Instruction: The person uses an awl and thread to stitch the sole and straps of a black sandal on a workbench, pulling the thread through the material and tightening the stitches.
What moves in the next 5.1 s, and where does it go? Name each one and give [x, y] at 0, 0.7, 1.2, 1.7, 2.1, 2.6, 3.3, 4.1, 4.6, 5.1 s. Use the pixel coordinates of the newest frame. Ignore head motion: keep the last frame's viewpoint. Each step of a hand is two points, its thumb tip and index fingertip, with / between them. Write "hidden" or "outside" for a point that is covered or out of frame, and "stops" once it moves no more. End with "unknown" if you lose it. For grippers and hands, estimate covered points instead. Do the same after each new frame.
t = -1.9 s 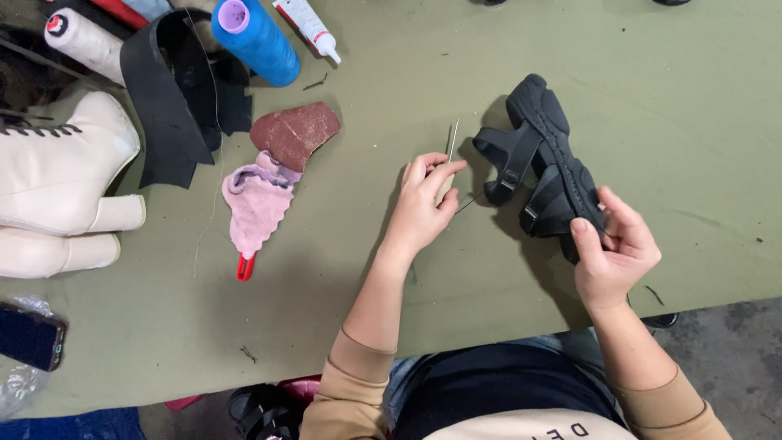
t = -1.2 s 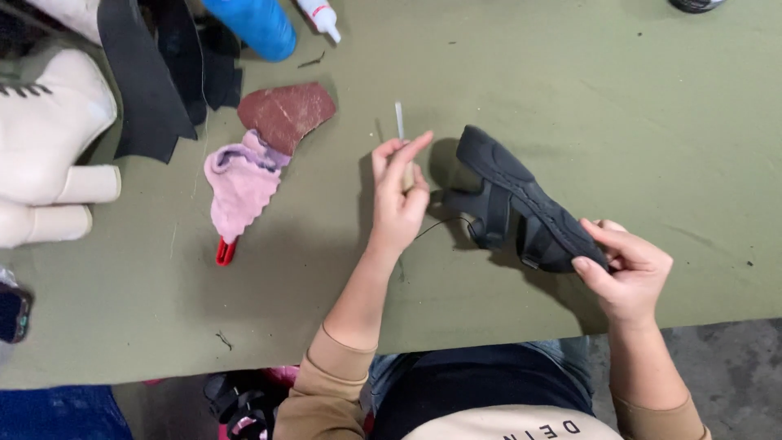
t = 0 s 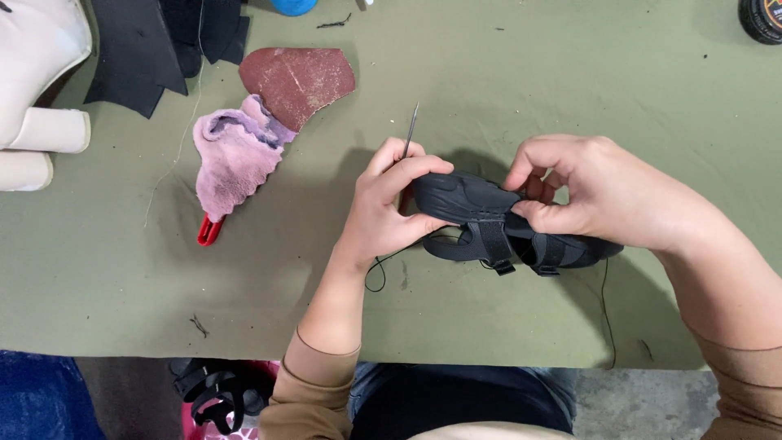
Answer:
black sandal: [513, 225] [510, 209] [509, 213] [507, 219] [500, 216] [494, 226] [488, 236] [490, 220] [481, 209] [493, 198]
wooden-handled awl: [404, 159] [390, 158] [357, 145] [450, 184] [437, 174] [428, 361] [474, 89] [266, 374] [181, 387] [474, 222]
black thread: [378, 266] [378, 266] [378, 266] [378, 266] [622, 189] [435, 311] [484, 85] [625, 178] stops
left hand: [458, 209]/[450, 169] [452, 201]/[435, 160] [407, 150]/[384, 122] [483, 216]/[469, 215] [465, 217]/[470, 184] [474, 424]/[473, 421] [510, 8]/[494, 24] [296, 357]/[297, 325] [210, 395]/[201, 354] [486, 232]/[473, 210]
right hand: [521, 214]/[517, 201] [627, 190]/[609, 176] [594, 202]/[583, 158] [544, 270]/[543, 180] [537, 268]/[537, 175] [534, 272]/[531, 188] [527, 286]/[529, 192] [521, 278]/[512, 234] [520, 278]/[519, 221] [529, 262]/[556, 217]

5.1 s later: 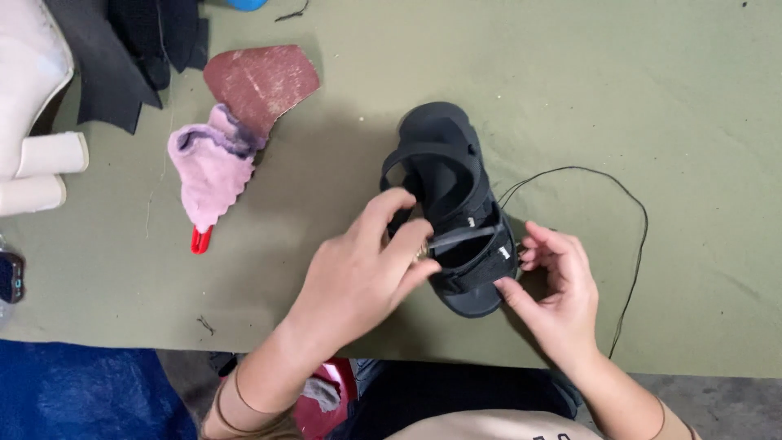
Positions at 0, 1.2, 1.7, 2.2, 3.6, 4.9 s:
black sandal: [455, 210] [461, 186] [466, 191] [467, 198] [464, 213] [459, 213]
wooden-handled awl: [419, 249] [427, 177] [460, 180] [398, 296] [419, 248] [422, 255]
left hand: [434, 258]/[417, 237] [460, 176]/[431, 162] [456, 171]/[454, 164] [385, 313]/[416, 256] [399, 264]/[415, 239] [408, 267]/[434, 240]
right hand: [500, 278]/[532, 227] [495, 269]/[497, 229] [501, 276]/[509, 190] [489, 280]/[506, 196] [498, 298]/[505, 261] [501, 299]/[504, 227]

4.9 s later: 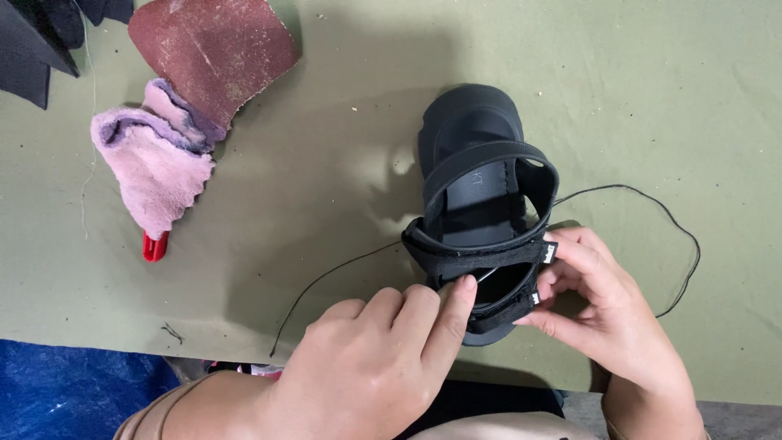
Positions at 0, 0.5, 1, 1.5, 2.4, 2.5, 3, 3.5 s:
left hand: [433, 311]/[467, 279] [444, 309]/[472, 283] [437, 311]/[467, 283] [438, 310]/[470, 280] [440, 309]/[467, 279] [445, 309]/[469, 281] [447, 311]/[431, 280] [449, 312]/[422, 316]
right hand: [524, 318]/[538, 242] [526, 315]/[538, 281] [530, 316]/[547, 268] [531, 315]/[543, 269] [528, 315]/[540, 270] [527, 316]/[540, 270] [524, 314]/[533, 263] [495, 342]/[549, 281]

